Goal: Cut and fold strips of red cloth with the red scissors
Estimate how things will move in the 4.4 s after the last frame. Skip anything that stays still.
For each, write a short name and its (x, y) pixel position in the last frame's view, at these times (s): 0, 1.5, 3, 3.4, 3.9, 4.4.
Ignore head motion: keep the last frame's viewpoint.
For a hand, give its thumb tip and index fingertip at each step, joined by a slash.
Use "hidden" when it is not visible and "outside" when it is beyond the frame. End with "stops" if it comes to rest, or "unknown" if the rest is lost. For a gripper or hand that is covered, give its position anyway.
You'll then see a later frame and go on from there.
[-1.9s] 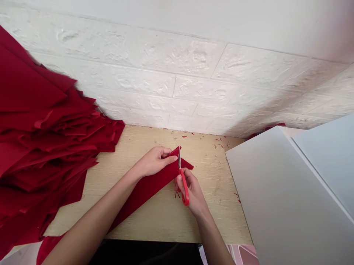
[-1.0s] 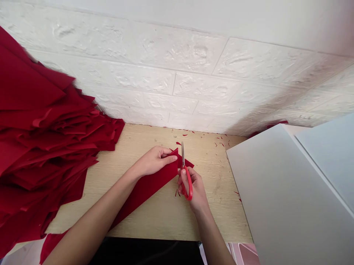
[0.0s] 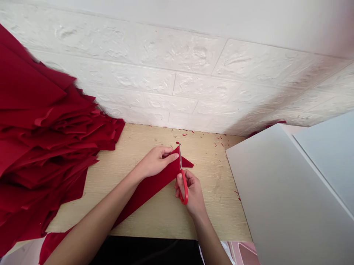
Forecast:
red-handled scissors: (182, 172) (182, 174) (209, 158) stops
red cloth strip with notched end: (147, 188) (148, 190) (133, 201) (129, 196) (123, 180) (132, 188)
small triangular red cloth piece: (185, 162) (185, 162) (183, 161) (173, 154) (172, 140) (172, 140)
left hand: (179, 154)/(173, 164) (180, 152)/(170, 161) (146, 199)/(143, 183) (138, 196)/(133, 177) (150, 210)/(156, 195) (133, 185)/(127, 167)
right hand: (177, 171)/(178, 181) (176, 173)/(179, 181) (209, 164)/(213, 160) stops

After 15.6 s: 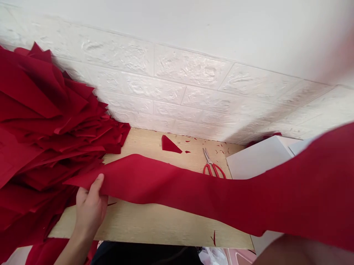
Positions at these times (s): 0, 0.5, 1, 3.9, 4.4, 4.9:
long red cloth strip: (221, 200) (159, 186) (151, 183) (158, 190) (151, 160) (140, 189)
left hand: (108, 170)/(107, 167) (112, 185)/(115, 176) (106, 170)/(110, 168) (103, 186)/(105, 178) (154, 172)/(150, 160) (114, 167)/(105, 169)

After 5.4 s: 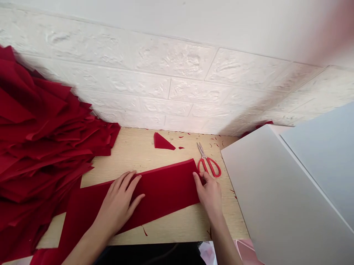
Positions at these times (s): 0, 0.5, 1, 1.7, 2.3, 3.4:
right hand: (195, 172)/(195, 178) (194, 171)/(196, 178) (194, 171)/(195, 178) (194, 171)/(195, 173) (165, 181)/(168, 167) (168, 184)/(170, 166)

